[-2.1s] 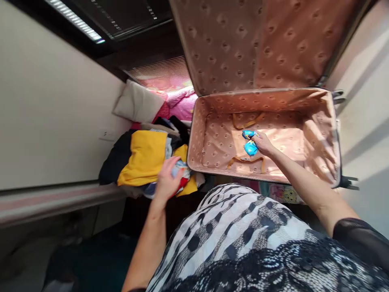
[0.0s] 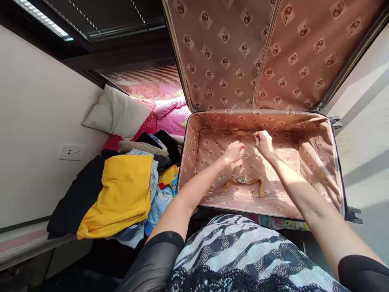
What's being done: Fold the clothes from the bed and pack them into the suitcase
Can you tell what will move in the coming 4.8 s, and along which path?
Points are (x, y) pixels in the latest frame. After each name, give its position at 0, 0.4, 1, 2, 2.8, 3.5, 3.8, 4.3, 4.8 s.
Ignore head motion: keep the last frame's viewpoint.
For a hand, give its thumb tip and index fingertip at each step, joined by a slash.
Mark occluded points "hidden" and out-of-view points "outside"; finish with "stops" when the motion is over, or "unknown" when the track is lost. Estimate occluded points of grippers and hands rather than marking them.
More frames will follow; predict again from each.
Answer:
tan suitcase strap with buckle: (250, 136) (252, 126) (250, 114) (250, 116) stops
tan suitcase strap with buckle: (244, 182) (244, 182) (244, 182) (244, 182) (246, 182) (245, 178) (245, 176) (256, 200) hidden
left hand: (242, 150)/(246, 148) (249, 127)/(253, 124) (247, 113)/(250, 113) (244, 120)/(242, 110) (227, 145)/(230, 141) (226, 200)/(226, 196) (225, 202)/(224, 199) (230, 199)/(227, 193) (230, 198)/(227, 191)

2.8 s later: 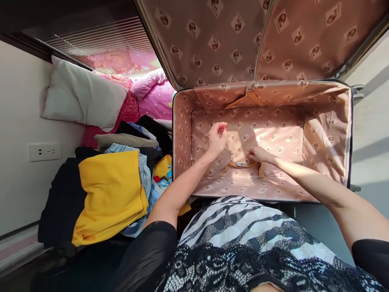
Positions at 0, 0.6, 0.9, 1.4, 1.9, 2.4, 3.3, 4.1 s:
suitcase with pink lining: (260, 142) (260, 142) (260, 142) (257, 153) (260, 155) (259, 158) (258, 171) (259, 194)
tan suitcase strap with buckle: (244, 165) (244, 162) (244, 160) (256, 187) hidden hidden hidden hidden
left hand: (224, 130)/(227, 125) (224, 187)/(224, 183) (224, 188)/(222, 185) (229, 185)/(226, 179) (229, 184)/(226, 178) (229, 185)/(226, 179) (230, 186)/(227, 178) (232, 197)/(229, 189)

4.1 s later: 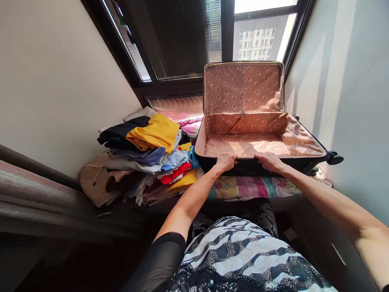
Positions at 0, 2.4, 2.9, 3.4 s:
yellow folded garment: (156, 133) (161, 132) (182, 125) (224, 131)
suitcase with pink lining: (255, 142) (205, 137) stops
left hand: (238, 162)/(234, 161) (153, 140)/(146, 128) (161, 116)/(175, 103) (201, 128)/(209, 120)
right hand: (259, 161)/(255, 160) (185, 149)/(185, 146) (187, 132)/(187, 98) (232, 129)/(233, 128)

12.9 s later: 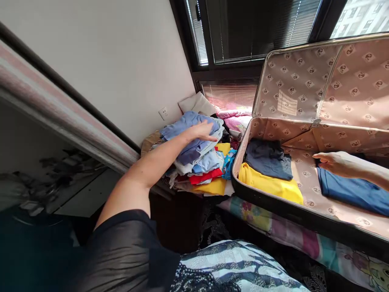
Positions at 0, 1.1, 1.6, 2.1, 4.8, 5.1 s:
light blue folded garment: (185, 127) (183, 120) (229, 88) (327, 166) (306, 174) (306, 174)
slate blue folded garment: (193, 152) (193, 152) (193, 152) (193, 152) (202, 139) (271, 115)
left hand: (217, 144)/(215, 129) (186, 107)/(184, 103) (205, 63)/(210, 74) (301, 153)/(299, 144) (184, 122)/(187, 110) (233, 100)/(228, 96)
right hand: (314, 159)/(303, 159) (262, 159)/(256, 157) (277, 102)/(261, 106) (328, 157)/(328, 149) unknown

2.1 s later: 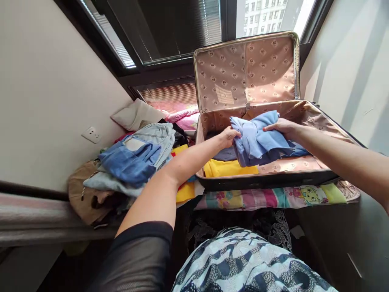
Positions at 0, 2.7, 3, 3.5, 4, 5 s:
light blue folded garment: (260, 138) (252, 149) (252, 149) (252, 149) (252, 149) hidden
slate blue folded garment: (129, 161) (139, 152) (199, 108) (264, 128) (251, 141) (248, 141)
left hand: (244, 133)/(241, 127) (112, 140)/(113, 124) (164, 101)/(159, 98) (241, 103)/(237, 104) (246, 141)/(243, 131) (143, 179)/(150, 159)

